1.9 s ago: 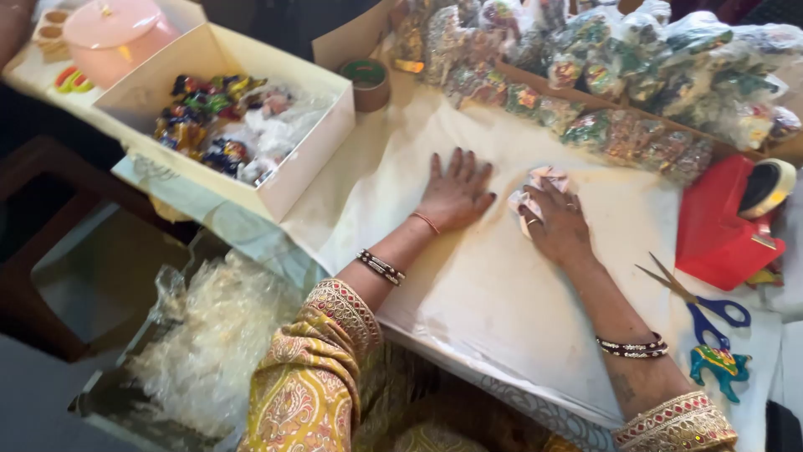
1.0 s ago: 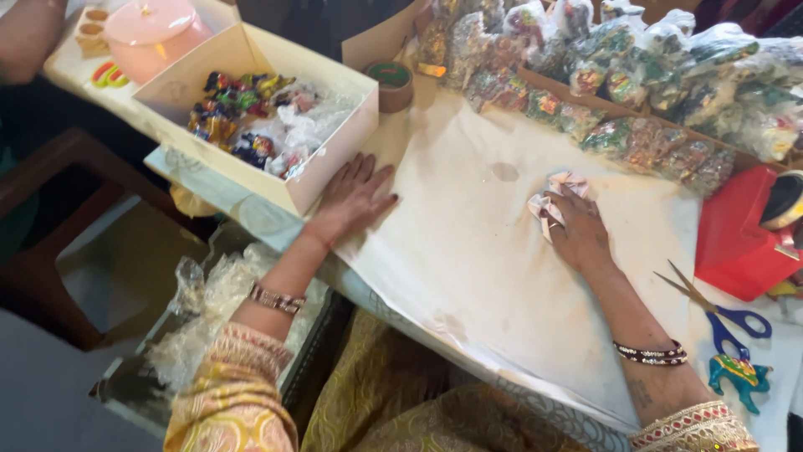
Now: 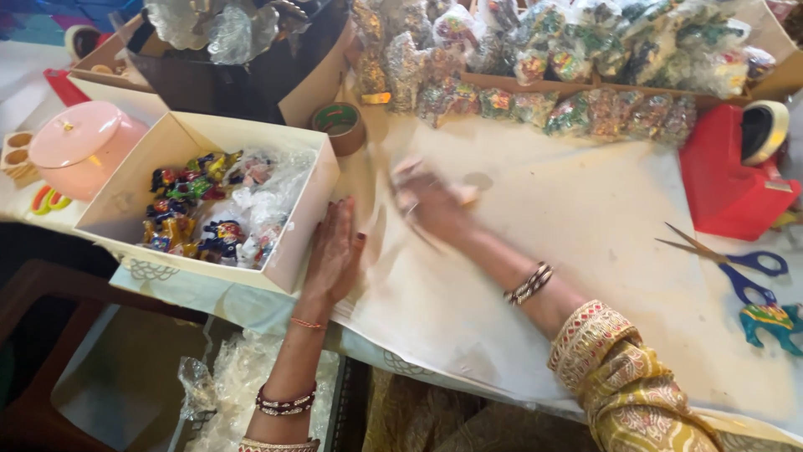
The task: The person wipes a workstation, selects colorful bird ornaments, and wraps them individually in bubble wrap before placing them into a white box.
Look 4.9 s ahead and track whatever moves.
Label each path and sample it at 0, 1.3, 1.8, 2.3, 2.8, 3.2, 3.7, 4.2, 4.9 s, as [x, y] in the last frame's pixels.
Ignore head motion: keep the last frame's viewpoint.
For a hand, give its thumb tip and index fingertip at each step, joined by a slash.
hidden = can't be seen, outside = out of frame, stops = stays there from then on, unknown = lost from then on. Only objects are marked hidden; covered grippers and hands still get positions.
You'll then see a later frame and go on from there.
pale pink cloth: [424, 186] [514, 349] [629, 331] [635, 346] stops
small teal painted animal ornament: [775, 325] [775, 325] [775, 325] [775, 325] [750, 327] [655, 248] [559, 216] [560, 214] [567, 219]
left hand: [365, 234]/[347, 198] [367, 227]/[365, 213] [462, 234]/[461, 198] [549, 253]/[561, 219] [548, 255]/[557, 223] [549, 254]/[562, 213] [543, 228]/[551, 206] [538, 226]/[545, 202] [547, 225]/[549, 201]
right hand: [411, 204]/[402, 187] [516, 395]/[502, 349] [604, 369]/[610, 328] [689, 357]/[707, 326] [736, 331]/[757, 305] [645, 253]/[655, 230] [575, 224]/[574, 197] [581, 221]/[581, 203] [604, 208]/[603, 201]

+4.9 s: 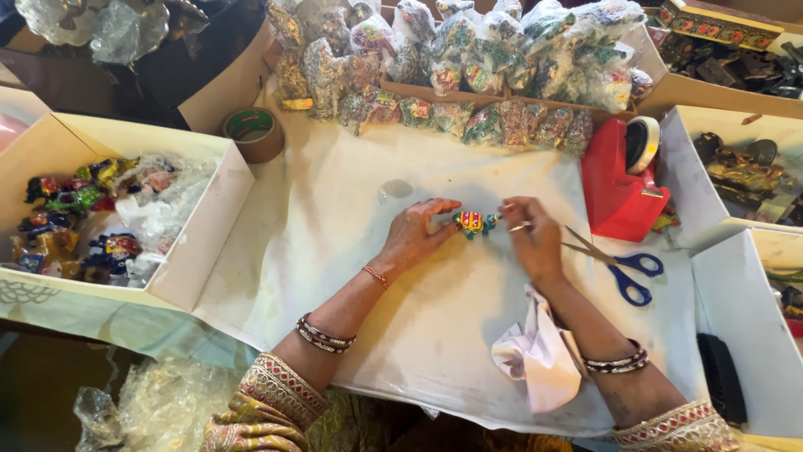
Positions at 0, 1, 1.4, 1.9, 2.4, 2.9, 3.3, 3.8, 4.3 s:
small teal painted animal ornament: [473, 222] [495, 201] [494, 199] [479, 186] stops
left hand: [455, 229]/[457, 205] [456, 229]/[455, 198] [452, 235]/[452, 199] [445, 246]/[448, 214] [458, 336]/[461, 288] [400, 395]/[403, 385] [235, 371]/[223, 360] [242, 381]/[234, 393] [247, 377]/[219, 363]
right hand: [507, 210]/[507, 203] [497, 216]/[508, 201] [501, 217]/[516, 211] [450, 248]/[460, 235] [459, 226]/[472, 225] [464, 220]/[475, 219] [466, 213]/[480, 214] stops

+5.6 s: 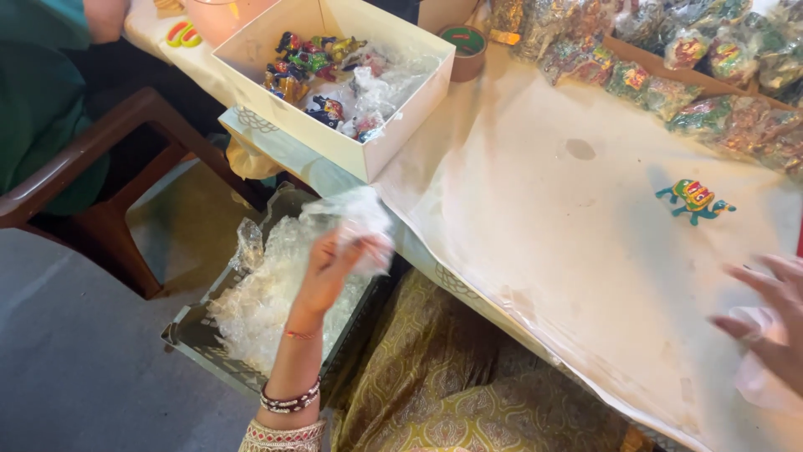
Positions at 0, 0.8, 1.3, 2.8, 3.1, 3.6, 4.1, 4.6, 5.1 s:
pale pink cloth: [768, 358] outside stops
small teal painted animal ornament: [694, 198] [694, 198] [694, 198] [694, 198] [694, 198] [694, 198] [766, 202] [800, 211] outside
strip of clear bubble wrap: [355, 226] [580, 232] [579, 245] [622, 231] [640, 238] [610, 229] [579, 240] [581, 230] [573, 226]
left hand: [361, 243]/[377, 241] [440, 290]/[442, 258] [436, 279]/[454, 262] [595, 234]/[625, 179] [627, 211]/[631, 190] [604, 181]/[598, 177] [605, 199]/[605, 184] [604, 194]/[604, 181] [606, 183]/[603, 171]
right hand: [691, 313]/[716, 260] [657, 242]/[640, 223] [656, 237]/[637, 238] [666, 242]/[662, 235] [658, 247]/[672, 236] [715, 244]/[748, 227] [774, 224]/[791, 210] [792, 229]/outside [589, 250]/[591, 251]

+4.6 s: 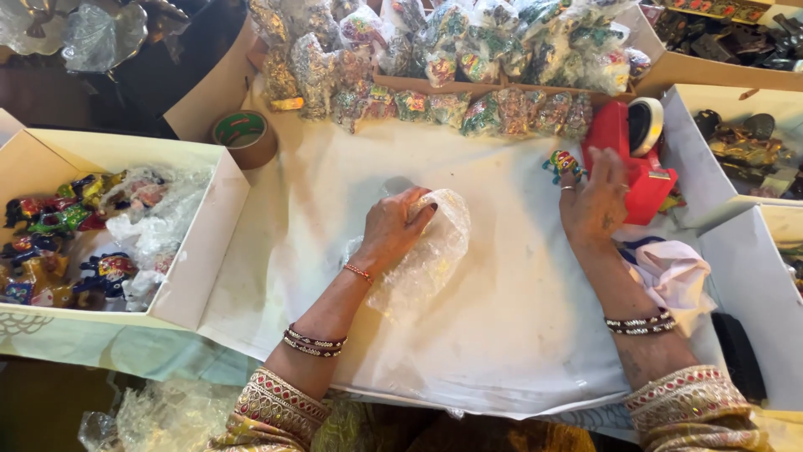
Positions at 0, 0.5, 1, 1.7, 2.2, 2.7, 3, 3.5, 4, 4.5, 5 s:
strip of clear bubble wrap: [433, 245] [427, 242] [487, 192] [494, 226] [470, 182] [472, 182] [467, 178] [471, 183] [461, 184] [431, 190] [458, 202]
left hand: [434, 207]/[430, 194] [430, 198]/[424, 187] [418, 207]/[413, 177] [450, 254]/[455, 234] [391, 187]/[381, 181] [398, 178]/[388, 187] [388, 170]/[385, 174] [412, 187]/[411, 179] [429, 204]/[427, 186] [445, 209]/[438, 227] [454, 223]/[442, 228]
right hand: [570, 173]/[590, 150] [450, 255]/[453, 254] [545, 186]/[542, 180] [534, 198]/[533, 178] [537, 192]/[545, 173] [544, 190]/[552, 180] [557, 186]/[557, 175] [511, 206]/[525, 172] [509, 213]/[514, 200] [470, 244]/[486, 226] [478, 230]/[477, 217]

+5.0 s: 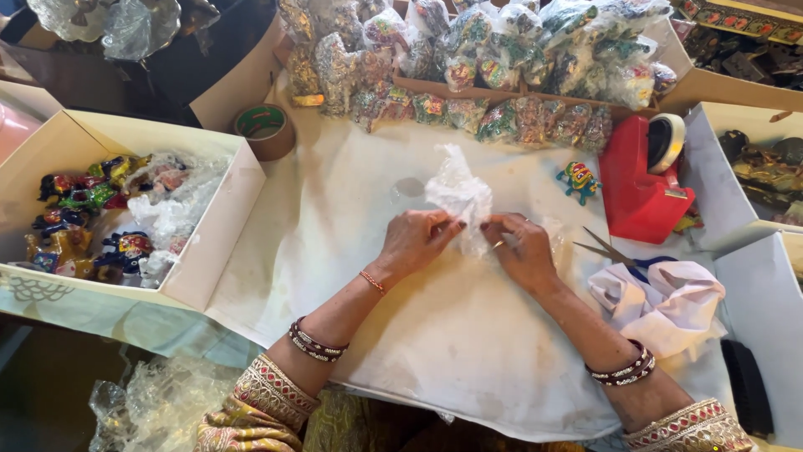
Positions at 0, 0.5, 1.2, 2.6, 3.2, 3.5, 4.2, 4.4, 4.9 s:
strip of clear bubble wrap: [465, 205] [463, 215] [477, 222] [460, 202] [452, 204] [445, 197] [466, 200] [469, 219] [488, 223]
left hand: [460, 226]/[448, 230] [461, 232]/[452, 232] [447, 216]/[445, 211] [381, 173]/[367, 148] [412, 223]/[412, 200] [379, 205]/[386, 195] [392, 176]/[391, 178] [440, 212]/[437, 203] [459, 228]/[464, 217]
right hand: [484, 234]/[484, 221] [476, 238]/[476, 224] [517, 209]/[519, 211] [554, 209]/[546, 203] [505, 234]/[514, 219] [512, 240]/[511, 225] [565, 187]/[569, 186] [526, 199]/[542, 176] [500, 228]/[499, 226]

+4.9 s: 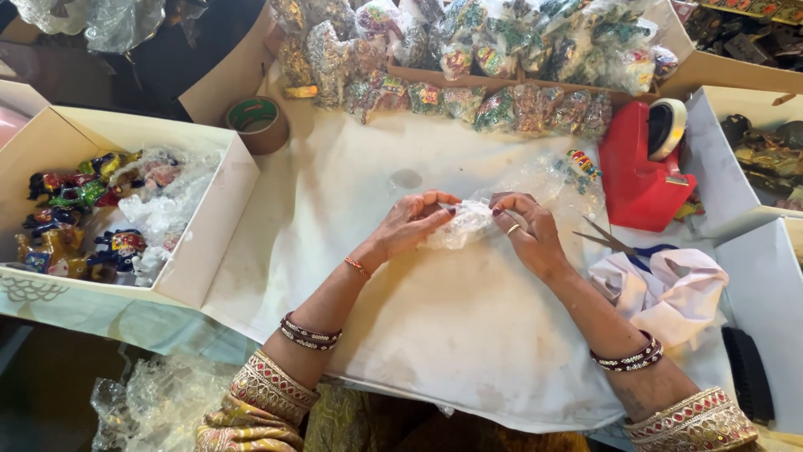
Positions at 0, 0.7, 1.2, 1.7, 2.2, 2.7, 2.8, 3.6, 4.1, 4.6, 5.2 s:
strip of clear bubble wrap: [483, 213] [480, 226] [478, 219] [478, 217] [475, 219] [475, 219] [474, 220] [471, 237] [475, 235] [473, 232] [450, 214]
left hand: [454, 219]/[459, 208] [455, 232]/[446, 229] [448, 209]/[436, 191] [445, 199]/[444, 208] [444, 203]/[439, 213] [445, 203]/[445, 203] [445, 202]/[445, 202] [460, 236]/[455, 225] [457, 235]/[454, 220] [454, 227]/[443, 218] [460, 234]/[458, 224]
right hand: [495, 218]/[495, 216] [488, 223]/[491, 219] [504, 211]/[501, 213] [503, 209]/[502, 206] [502, 219]/[499, 219] [495, 216]/[493, 217] [488, 225]/[488, 218] [468, 238]/[472, 218] [472, 233]/[472, 221] [482, 225]/[483, 229] [480, 224]/[476, 221]

